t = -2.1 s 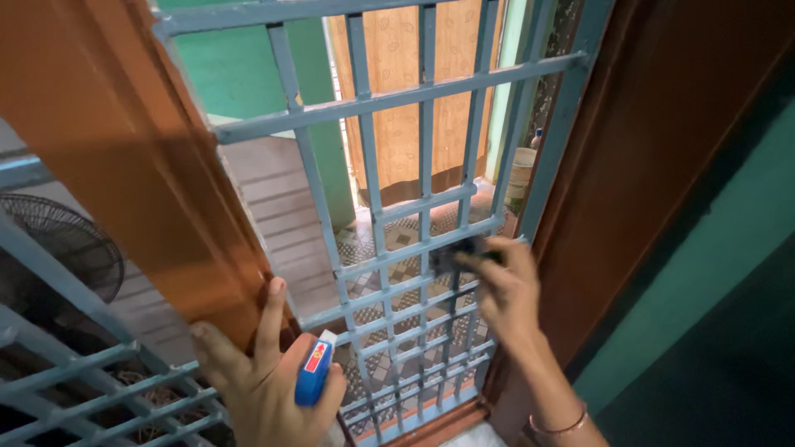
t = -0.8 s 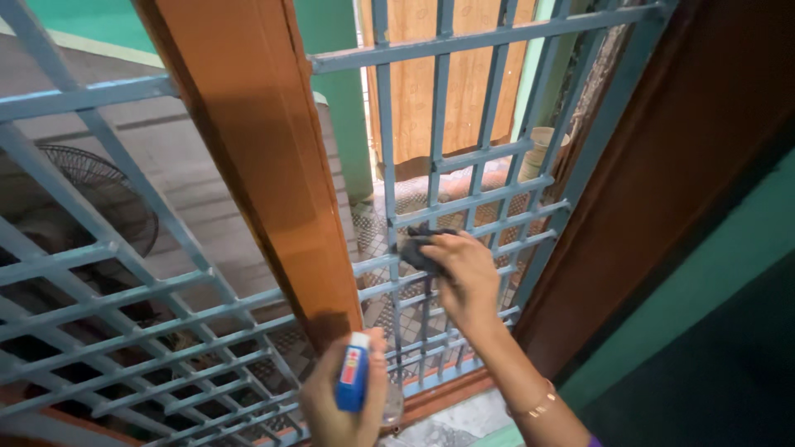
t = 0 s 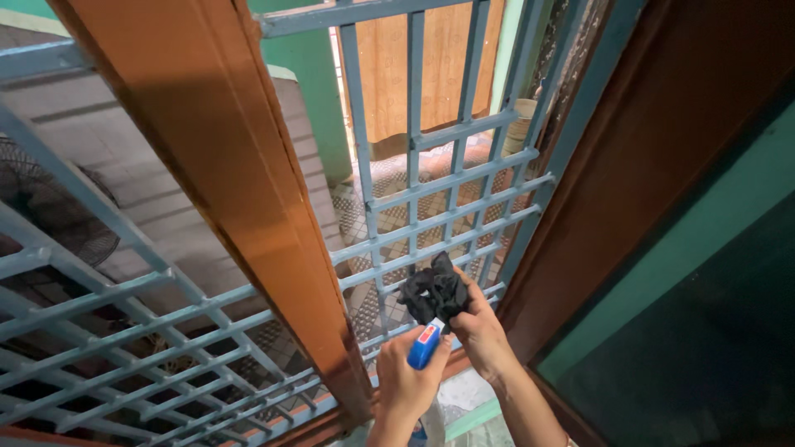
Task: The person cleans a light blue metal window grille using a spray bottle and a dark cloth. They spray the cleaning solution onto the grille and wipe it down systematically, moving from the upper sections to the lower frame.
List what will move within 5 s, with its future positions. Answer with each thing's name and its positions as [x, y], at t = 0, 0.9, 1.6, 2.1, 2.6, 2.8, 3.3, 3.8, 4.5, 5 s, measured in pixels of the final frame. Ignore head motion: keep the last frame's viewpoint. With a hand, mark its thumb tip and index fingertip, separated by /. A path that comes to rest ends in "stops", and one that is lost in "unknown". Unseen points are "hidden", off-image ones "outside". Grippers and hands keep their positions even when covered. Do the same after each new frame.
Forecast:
spray bottle with blue nozzle: [424, 349] [424, 332] [440, 343] [422, 354] [323, 380] [336, 357] [353, 328] [354, 314] stops
dark cloth: [435, 293] [440, 285] [471, 302] [475, 295] [378, 279] [366, 237] [381, 233] [469, 202] [467, 201] [524, 182]
left hand: [452, 337]/[440, 343] [448, 320]/[439, 325] [467, 333]/[453, 348] [449, 335]/[434, 338] [346, 347]/[326, 333] [361, 330]/[339, 321] [377, 318]/[355, 295] [375, 299]/[348, 285] [374, 299]/[343, 278] [345, 284]/[316, 268]
right hand: [454, 324]/[450, 268] [458, 305]/[456, 269] [507, 275]/[472, 266] [500, 285]/[490, 258] [380, 296]/[369, 279] [358, 276]/[341, 255] [370, 272]/[356, 253] [472, 212]/[472, 197] [474, 227]/[459, 209] [535, 205]/[534, 169]

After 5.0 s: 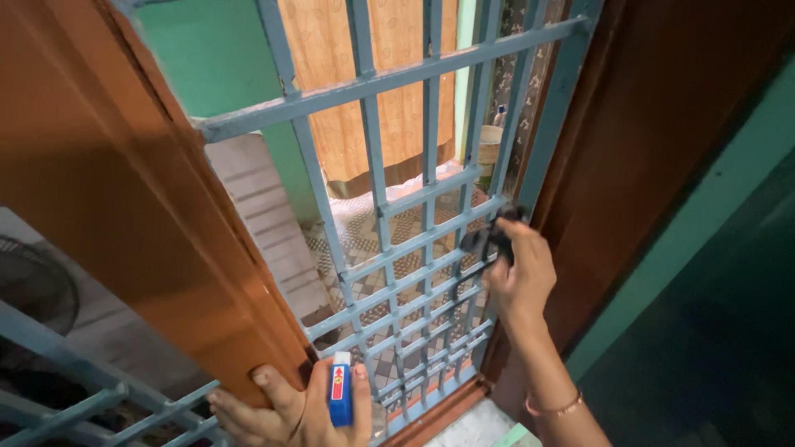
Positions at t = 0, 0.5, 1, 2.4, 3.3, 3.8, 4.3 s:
spray bottle with blue nozzle: [340, 396] [336, 430] outside [337, 442] [339, 437] [342, 433] [344, 432]
dark cloth: [496, 236] [474, 293] [363, 349] [342, 341] [458, 286] [435, 294] [388, 327]
left hand: [324, 361]/[291, 352] [358, 408]/[333, 385] [359, 442]/[337, 421] [358, 432]/[334, 406] [358, 428]/[336, 406] [361, 423]/[333, 401] [366, 420]/[336, 397]
right hand: [509, 257]/[503, 223] [473, 293]/[487, 270] [350, 361]/[360, 339] [364, 371]/[336, 351] [453, 279]/[464, 284] [436, 278]/[428, 266] [390, 367]/[372, 349]

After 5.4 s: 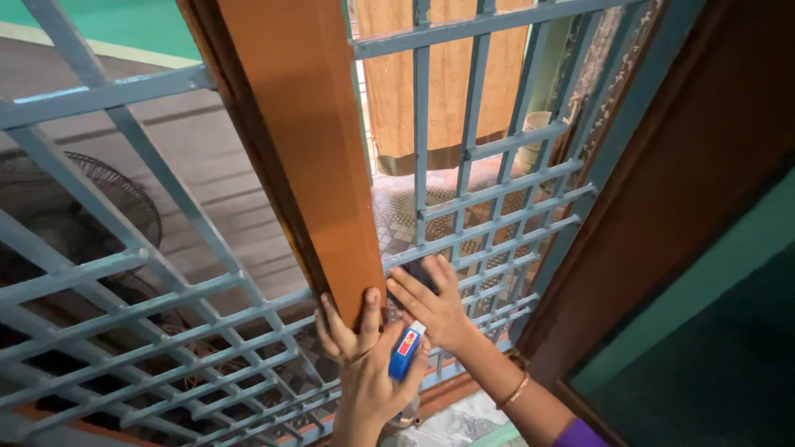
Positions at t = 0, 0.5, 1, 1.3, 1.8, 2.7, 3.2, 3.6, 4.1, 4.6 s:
spray bottle with blue nozzle: [405, 354] [406, 352] [416, 349] [466, 358] [462, 326] [419, 380] [425, 371] [457, 356] [445, 364] [428, 370]
dark cloth: [419, 273] [449, 264] [480, 253] [533, 234] [545, 246] [453, 281] [460, 292] [468, 309] [464, 308] [475, 278]
left hand: [423, 347]/[404, 318] [422, 347]/[404, 329] [433, 341]/[410, 326] [481, 344]/[458, 329] [476, 315]/[458, 312] [436, 365]/[424, 339] [445, 356]/[437, 343] [478, 343]/[463, 347] [466, 346]/[452, 358] [444, 351]/[426, 348]
right hand: [402, 310]/[392, 283] [445, 282]/[436, 264] [495, 280]/[472, 267] [526, 268]/[516, 243] [538, 263]/[553, 238] [437, 293]/[443, 270] [464, 311]/[461, 290] [477, 303]/[471, 280] [472, 310]/[473, 282] [480, 301]/[468, 287]

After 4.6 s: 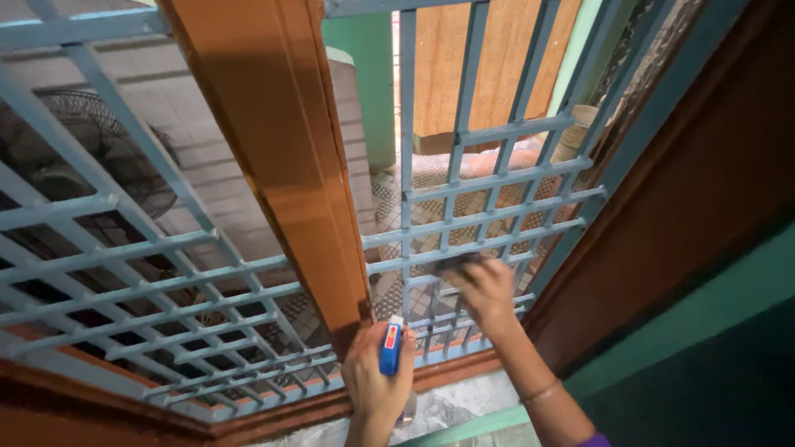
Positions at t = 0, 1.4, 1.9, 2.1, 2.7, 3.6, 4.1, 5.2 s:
spray bottle with blue nozzle: [390, 349] [430, 342] [414, 352] [411, 353] [395, 358] [404, 350] [408, 345] [411, 340]
dark cloth: [457, 266] [517, 257] [508, 262] [485, 267] [458, 287] [432, 283] [446, 272] [531, 255]
left hand: [409, 333]/[393, 328] [448, 327]/[432, 323] [434, 337]/[421, 334] [429, 339]/[414, 334] [416, 346]/[402, 339] [423, 341]/[408, 334] [422, 336]/[408, 327] [423, 329]/[407, 325]
right hand: [459, 290]/[448, 274] [527, 270]/[526, 251] [498, 280]/[501, 268] [471, 271]/[472, 260] [465, 284]/[469, 261] [437, 302]/[430, 279] [455, 296]/[442, 280] [542, 255]/[543, 236]

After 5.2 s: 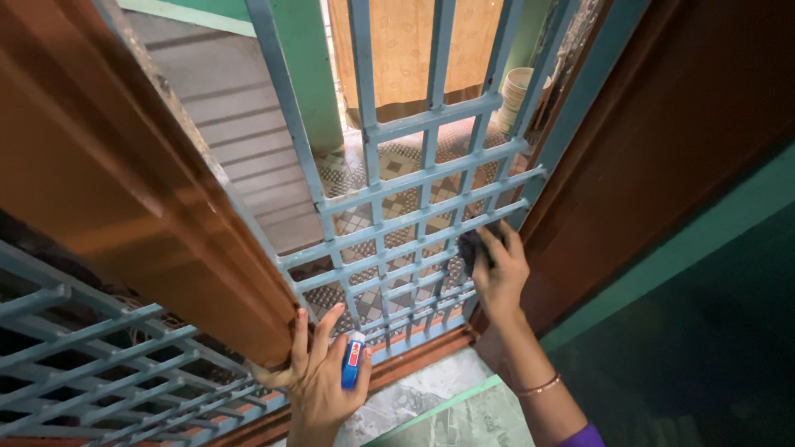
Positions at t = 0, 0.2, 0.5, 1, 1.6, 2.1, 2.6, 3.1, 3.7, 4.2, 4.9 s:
spray bottle with blue nozzle: [352, 364] [351, 365] [351, 365] [349, 367] [352, 370] [348, 371] [345, 375] [340, 393] [334, 411] [333, 413] [345, 397]
dark cloth: [472, 248] [471, 260] [477, 255] [444, 260] [412, 271] [410, 271] [371, 289] [355, 291] [343, 301] [344, 313] [362, 336]
left hand: [363, 349]/[346, 346] [364, 353]/[348, 349] [363, 353]/[348, 347] [363, 354]/[348, 349] [365, 359]/[349, 353] [362, 362]/[346, 353] [359, 362]/[341, 356] [361, 381]/[350, 362] [357, 396]/[351, 378] [352, 393]/[339, 385] [360, 379]/[348, 372]
right hand: [483, 246]/[482, 227] [484, 252]/[482, 230] [482, 259]/[479, 238] [456, 271]/[447, 246] [419, 275]/[407, 254] [416, 280]/[402, 257] [384, 303]/[366, 279] [367, 315]/[347, 290] [353, 324]/[331, 306] [351, 329]/[337, 312] [367, 344]/[356, 326]

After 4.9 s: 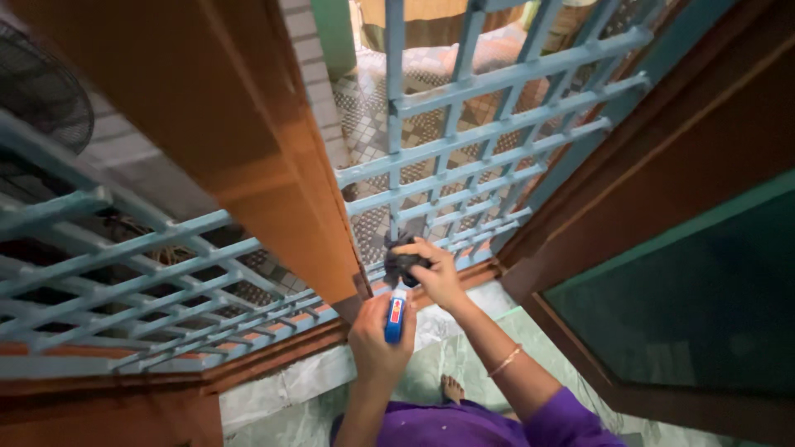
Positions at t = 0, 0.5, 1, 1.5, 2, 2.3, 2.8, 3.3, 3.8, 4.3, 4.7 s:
spray bottle with blue nozzle: [395, 319] [437, 319] [448, 313] [451, 310] [437, 309] [398, 317] [383, 326] [395, 313] [400, 312] [398, 286] [399, 282]
dark cloth: [404, 262] [453, 271] [459, 270] [462, 268] [457, 265] [418, 246] [398, 244] [419, 268] [422, 244] [427, 235] [456, 251]
left hand: [411, 303]/[397, 296] [456, 311]/[448, 302] [477, 307]/[462, 313] [479, 305]/[468, 315] [462, 300]/[451, 309] [420, 298]/[416, 306] [407, 308]/[401, 314] [420, 297]/[413, 305] [424, 300]/[414, 305] [423, 272]/[411, 273] [423, 269]/[410, 266]
right hand: [408, 270]/[397, 251] [468, 263]/[457, 244] [460, 268]/[461, 252] [484, 268]/[463, 232] [475, 268]/[463, 231] [411, 258]/[432, 228] [387, 246]/[400, 220] [412, 278]/[429, 244] [420, 243]/[430, 229] [416, 239]/[428, 219] [450, 261]/[465, 228]

